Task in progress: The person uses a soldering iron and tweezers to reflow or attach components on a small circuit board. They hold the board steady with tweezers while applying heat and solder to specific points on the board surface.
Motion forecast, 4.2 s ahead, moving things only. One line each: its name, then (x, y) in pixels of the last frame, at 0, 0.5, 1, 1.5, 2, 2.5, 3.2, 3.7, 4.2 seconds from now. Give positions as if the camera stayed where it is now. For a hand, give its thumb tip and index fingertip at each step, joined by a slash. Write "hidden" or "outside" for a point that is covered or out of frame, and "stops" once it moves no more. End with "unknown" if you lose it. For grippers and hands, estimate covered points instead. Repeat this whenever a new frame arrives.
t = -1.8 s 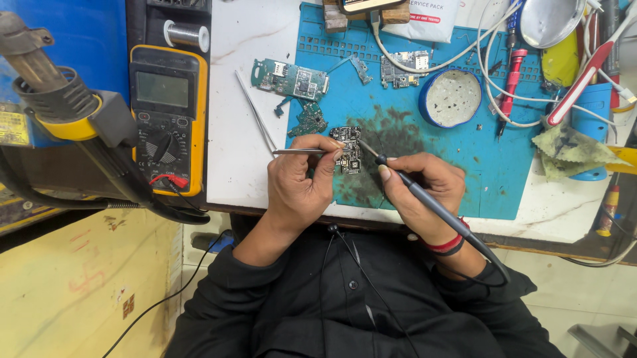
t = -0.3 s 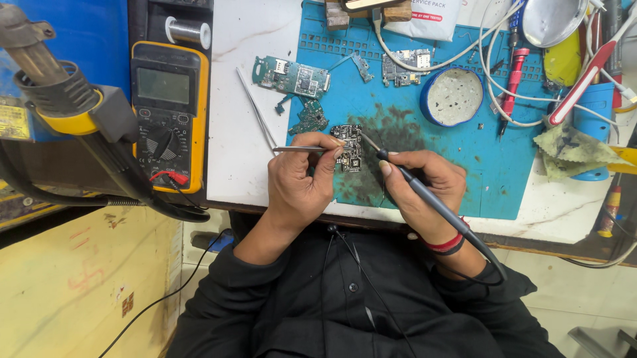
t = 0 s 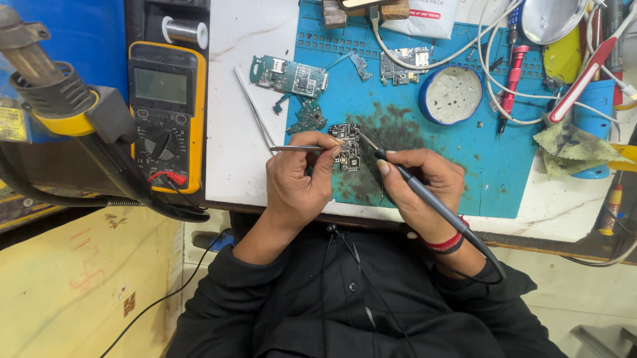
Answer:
grey soldering iron: (418, 188) (418, 188) (395, 185) (369, 172) (442, 192) (431, 197) stops
metal tweezers: (305, 148) (304, 149) (304, 143) (264, 148) (306, 153) stops
left hand: (337, 147)/(331, 142) (337, 147)/(331, 142) (334, 143)/(329, 139) (295, 141)/(281, 134) (338, 150)/(335, 145) stops
right hand: (384, 162)/(390, 155) (383, 162)/(389, 154) (366, 178)/(378, 133) (335, 163)/(367, 119) (405, 166)/(410, 161) (393, 171)/(400, 169) stops

